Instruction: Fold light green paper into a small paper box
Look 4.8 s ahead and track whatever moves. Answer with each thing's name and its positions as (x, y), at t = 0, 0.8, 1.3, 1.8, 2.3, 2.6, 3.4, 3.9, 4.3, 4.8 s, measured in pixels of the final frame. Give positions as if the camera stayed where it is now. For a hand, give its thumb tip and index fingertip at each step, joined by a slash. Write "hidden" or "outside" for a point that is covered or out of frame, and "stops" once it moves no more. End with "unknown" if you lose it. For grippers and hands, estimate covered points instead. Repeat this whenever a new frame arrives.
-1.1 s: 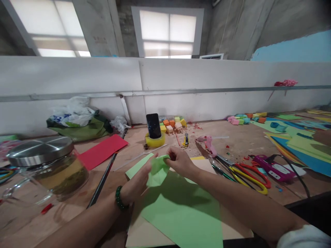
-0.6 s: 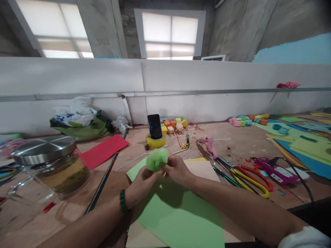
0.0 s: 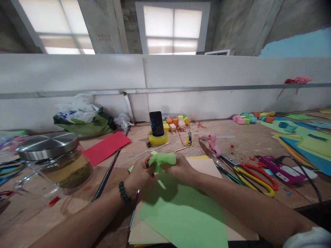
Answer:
small folded light green paper box: (162, 161) (161, 167) (162, 170) (161, 167) (161, 167) (160, 165) (161, 165) (161, 166) (160, 167) (161, 170)
left hand: (162, 163)/(158, 166) (150, 168)/(152, 173) (154, 167)/(161, 169) (150, 165)/(161, 156) (150, 165)/(161, 152) (150, 165)/(160, 151) (152, 162)/(160, 152) (151, 163)/(161, 149) (152, 169)/(162, 155) (152, 173)/(165, 162)
right hand: (163, 166)/(162, 164) (169, 160)/(165, 161) (167, 164)/(162, 163) (165, 166)/(164, 162) (169, 170)/(163, 169) (163, 172)/(163, 170) (166, 165)/(164, 164) (170, 163)/(164, 165) (164, 162)/(163, 165) (165, 167)/(162, 168)

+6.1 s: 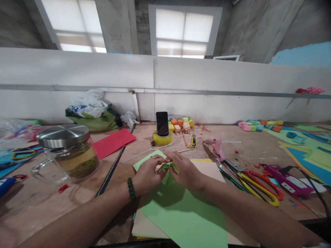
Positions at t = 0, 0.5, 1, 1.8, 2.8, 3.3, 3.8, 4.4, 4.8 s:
small folded light green paper box: (165, 171) (168, 170) (164, 158) (169, 170) (164, 161) (166, 162) (163, 159) (169, 170) (162, 158)
left hand: (164, 169)/(170, 167) (164, 167)/(168, 169) (163, 161)/(164, 162) (166, 167)/(166, 174) (163, 164)/(164, 169) (162, 162)/(163, 168) unknown
right hand: (172, 166)/(161, 153) (170, 163)/(163, 150) (161, 172)/(165, 175) (167, 164)/(166, 164) (163, 172)/(165, 173) (169, 160)/(169, 160) (167, 157)/(168, 158) (166, 164)/(167, 164) (168, 161)/(168, 158)

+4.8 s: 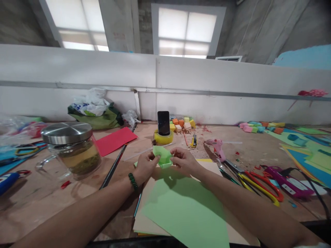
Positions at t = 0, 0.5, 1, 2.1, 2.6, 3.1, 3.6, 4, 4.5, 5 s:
small folded light green paper box: (163, 157) (166, 164) (166, 164) (161, 161) (162, 161) (162, 161) (165, 165) (168, 171) stops
left hand: (161, 156)/(162, 158) (163, 164)/(165, 168) (163, 170)/(167, 170) (166, 160)/(164, 161) (166, 159)/(165, 161) (165, 158)/(165, 157) (168, 164)/(167, 172) (171, 165)/(167, 175) (169, 167)/(164, 174) (163, 168)/(164, 176)
right hand: (169, 160)/(169, 157) (166, 159)/(169, 158) (169, 162)/(168, 157) (167, 159)/(165, 160) (168, 160)/(167, 160) (171, 156)/(170, 158) (170, 163)/(168, 165) (167, 163)/(166, 165) (168, 166)/(167, 166) (165, 167)/(168, 168)

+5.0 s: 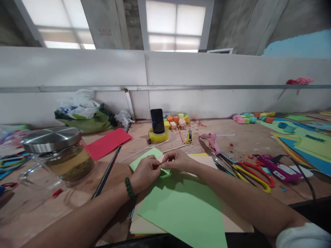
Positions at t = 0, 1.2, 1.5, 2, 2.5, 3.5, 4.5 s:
small folded light green paper box: (164, 171) (165, 165) (165, 164) (164, 165) (164, 168) (160, 161) (162, 161)
left hand: (158, 167)/(160, 175) (167, 175)/(173, 155) (168, 175)/(173, 156) (168, 174)/(173, 156) (168, 178)/(171, 166) (166, 174)/(169, 159) (161, 176)/(169, 151)
right hand: (160, 166)/(163, 166) (169, 159)/(165, 160) (168, 159)/(164, 161) (168, 158)/(163, 160) (167, 161)/(163, 164) (160, 163)/(164, 167) (160, 168)/(169, 171)

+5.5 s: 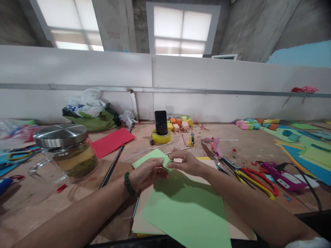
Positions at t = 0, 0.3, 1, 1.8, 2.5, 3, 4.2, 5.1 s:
small folded light green paper box: (167, 163) (167, 163) (163, 153) (165, 160) (166, 165) (166, 166) (166, 165) (171, 155)
left hand: (167, 160)/(168, 165) (167, 161)/(167, 166) (169, 163)/(159, 156) (165, 158)/(161, 157) (167, 160)/(170, 165) (167, 158)/(169, 167) (168, 160)/(169, 160) (169, 164)/(163, 157)
right hand: (165, 166)/(170, 168) (166, 166)/(173, 170) (169, 156)/(165, 152) (169, 158)/(162, 156) (170, 167)/(165, 160) (171, 168)/(164, 165) (169, 153)/(170, 148) (175, 149)/(171, 150)

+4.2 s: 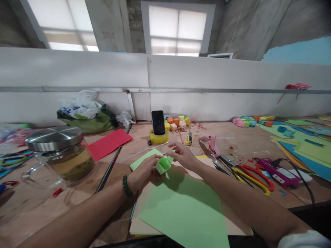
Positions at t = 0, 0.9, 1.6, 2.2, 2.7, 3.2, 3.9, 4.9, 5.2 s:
small folded light green paper box: (163, 165) (167, 155) (167, 154) (166, 153) (166, 152) (165, 150) (166, 161) (163, 165) (163, 165)
left hand: (165, 160)/(166, 160) (166, 164)/(160, 157) (164, 159)/(163, 153) (162, 155)/(162, 152) (162, 154)/(161, 152) (162, 160)/(162, 155) (163, 163)/(164, 163) stops
right hand: (167, 153)/(167, 148) (172, 149)/(168, 150) (166, 159)/(165, 144) (173, 156)/(169, 138) (171, 150)/(170, 147) (169, 153)/(167, 149) (169, 153)/(170, 160) (167, 158)/(166, 161) (166, 159)/(165, 160)

